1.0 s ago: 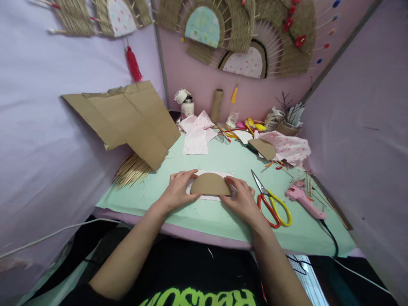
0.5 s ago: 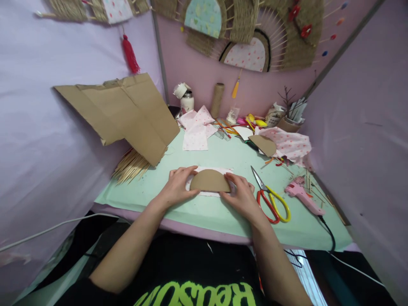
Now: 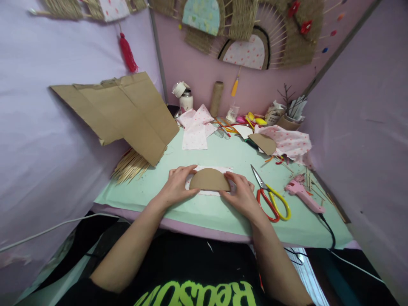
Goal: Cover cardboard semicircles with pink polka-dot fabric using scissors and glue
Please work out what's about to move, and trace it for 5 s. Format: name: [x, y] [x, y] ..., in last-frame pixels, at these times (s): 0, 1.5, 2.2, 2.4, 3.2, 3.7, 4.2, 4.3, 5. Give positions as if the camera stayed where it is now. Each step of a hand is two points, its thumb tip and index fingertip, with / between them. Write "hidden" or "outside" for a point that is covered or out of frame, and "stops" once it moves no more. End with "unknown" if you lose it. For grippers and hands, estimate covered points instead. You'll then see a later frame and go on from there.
brown cardboard semicircle: [210, 180] [209, 180] [209, 180] [209, 180] [209, 180] [209, 172] [210, 166] [210, 165] [211, 159]
pink polka-dot fabric piece: [210, 167] [210, 167] [210, 167] [210, 167] [209, 167] [210, 156] [210, 156] [210, 155] [212, 147]
right hand: [223, 190]/[224, 175] [218, 191]/[210, 183] [218, 190]/[210, 182] [218, 191]/[210, 183] [225, 168]/[226, 170] [228, 155]/[229, 158] [216, 165]/[219, 147] [217, 163]/[218, 148] [225, 159]/[224, 150]

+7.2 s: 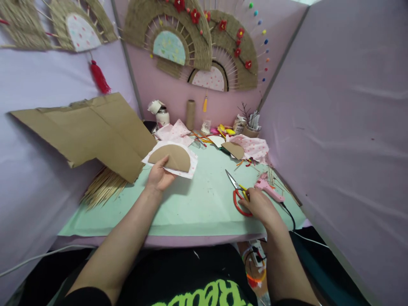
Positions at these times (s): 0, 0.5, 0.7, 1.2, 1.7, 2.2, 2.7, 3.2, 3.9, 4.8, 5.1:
brown cardboard semicircle: [171, 157] [162, 150] [158, 149] [151, 150] [161, 141] [164, 147] stops
pink polka-dot fabric piece: [173, 143] [163, 133] [159, 133] [151, 134] [161, 123] [165, 130] [167, 132] [167, 132] [165, 131] [170, 132] [169, 133]
red and yellow scissors: [239, 190] [234, 184] [218, 171] [205, 166] [196, 176] [196, 176] [198, 175] stops
left hand: [170, 156]/[172, 149] [157, 149]/[160, 141] [155, 148]/[157, 141] [149, 149]/[150, 141] [157, 140]/[160, 131] [162, 147]/[164, 139] [164, 148]/[165, 140] [164, 148]/[165, 140] [161, 147]/[163, 139] [165, 150]/[168, 143] [164, 150]/[167, 143]
right hand: [244, 198]/[248, 199] [230, 187]/[232, 185] [215, 176]/[215, 173] [210, 162]/[199, 173] [200, 176]/[187, 181] [198, 175]/[191, 183] [198, 175]/[193, 184] [198, 175]/[195, 185] [198, 178]/[196, 187] [199, 178]/[199, 188] [197, 179]/[200, 188]

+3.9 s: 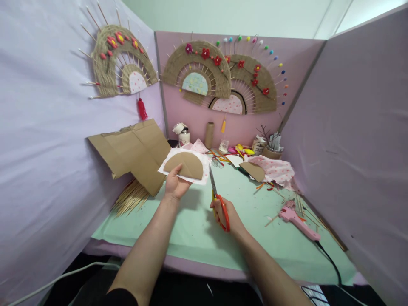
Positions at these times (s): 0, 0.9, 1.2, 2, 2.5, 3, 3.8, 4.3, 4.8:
brown cardboard semicircle: [185, 166] [188, 168] [187, 167] [190, 171] [187, 170] [185, 174] [185, 175] [186, 178] [186, 179]
pink polka-dot fabric piece: [187, 150] [191, 152] [191, 152] [196, 155] [193, 154] [192, 157] [193, 159] [195, 162] [195, 163]
left hand: [183, 165]/[185, 158] [186, 168]/[189, 161] [185, 167]/[188, 161] [187, 171]/[191, 166] [184, 169]/[188, 163] [181, 172]/[185, 168] [179, 172]/[185, 169] stops
right hand: [215, 198]/[212, 207] [216, 198]/[216, 208] [215, 199]/[217, 209] [215, 201]/[215, 209] [214, 202]/[217, 211] [211, 206]/[212, 212] [212, 207]/[218, 213] [211, 208]/[213, 213] [212, 210]/[218, 214]

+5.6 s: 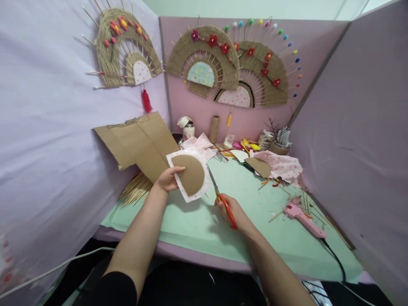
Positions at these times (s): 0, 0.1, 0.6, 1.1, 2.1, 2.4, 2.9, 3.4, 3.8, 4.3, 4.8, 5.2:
brown cardboard semicircle: [190, 173] [191, 174] [194, 181] [194, 182] [193, 181] [193, 182] [193, 183] [190, 186] [191, 188] stops
pink polka-dot fabric piece: [200, 157] [202, 160] [209, 172] [210, 174] [208, 176] [209, 178] [208, 180] [206, 185] [207, 189] [208, 191] stops
left hand: [184, 169]/[191, 167] [185, 170]/[192, 168] [192, 177]/[197, 174] [192, 177]/[198, 174] [190, 174]/[196, 172] [190, 176]/[197, 173] [191, 176]/[197, 173] [188, 178]/[194, 177] [191, 181]/[196, 181] [191, 182]/[197, 182] [192, 182]/[196, 181] [193, 178]/[197, 179]
right hand: [215, 200]/[217, 207] [214, 201]/[216, 207] [215, 200]/[216, 205] [217, 201]/[219, 207] [217, 204]/[219, 207] [217, 203]/[219, 207] [219, 205]/[223, 209] [219, 204]/[221, 210] [218, 204]/[220, 209] [220, 205]/[221, 210] [221, 207]/[226, 210] [223, 208]/[224, 210]

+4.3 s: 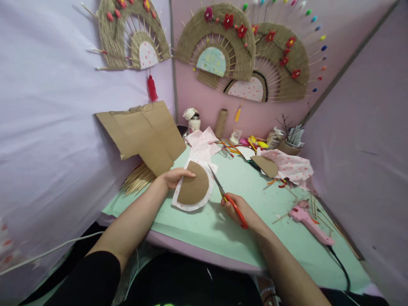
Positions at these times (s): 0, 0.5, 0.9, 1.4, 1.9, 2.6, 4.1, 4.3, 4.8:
brown cardboard semicircle: [194, 184] [193, 184] [195, 184] [194, 187] [194, 187] [193, 191] [193, 195] stops
pink polka-dot fabric piece: [211, 187] [211, 188] [210, 190] [211, 194] [209, 195] [208, 201] [207, 206] stops
left hand: [194, 177]/[200, 176] [195, 176]/[199, 176] [196, 172]/[200, 174] [197, 175]/[201, 177] [196, 175]/[201, 177] [197, 180]/[201, 183] [199, 180]/[201, 186] stops
right hand: [223, 203]/[224, 207] [224, 205]/[229, 208] [226, 205]/[227, 208] [225, 206]/[227, 209] [226, 206]/[231, 210] [227, 210]/[230, 211] [229, 211]/[235, 212] [230, 213]/[231, 210] [229, 212]/[234, 212]

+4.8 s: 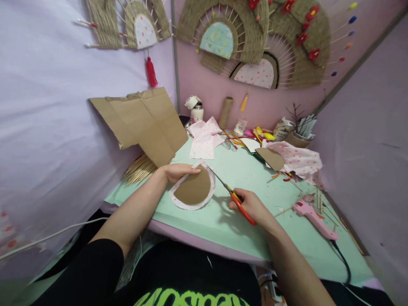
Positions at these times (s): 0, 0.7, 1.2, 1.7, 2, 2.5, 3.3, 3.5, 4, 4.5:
brown cardboard semicircle: [194, 187] [194, 187] [195, 189] [195, 187] [195, 189] [196, 193] [201, 187] [213, 172] [204, 151] [203, 154]
pink polka-dot fabric piece: [208, 199] [208, 200] [209, 202] [209, 202] [208, 203] [208, 209] [207, 205] [216, 188] [200, 166] [199, 169]
red and yellow scissors: [231, 193] [231, 193] [231, 192] [233, 191] [233, 192] [231, 192] [239, 191] [246, 184] [241, 183] [238, 187]
left hand: [201, 172]/[203, 179] [201, 173]/[203, 180] [203, 176]/[204, 181] [203, 172]/[207, 172] [203, 174]/[209, 173] [205, 178]/[211, 179] [202, 183]/[210, 178] [201, 176]/[209, 167] [192, 144]/[195, 140] [191, 144]/[190, 137]
right hand: [230, 204]/[235, 204] [231, 205]/[233, 203] [229, 202]/[234, 203] [229, 200]/[237, 203] [232, 204]/[232, 201] [230, 204]/[234, 202] [231, 194]/[242, 201] [239, 186]/[246, 195] [238, 184]/[236, 192] [239, 189]/[229, 192]

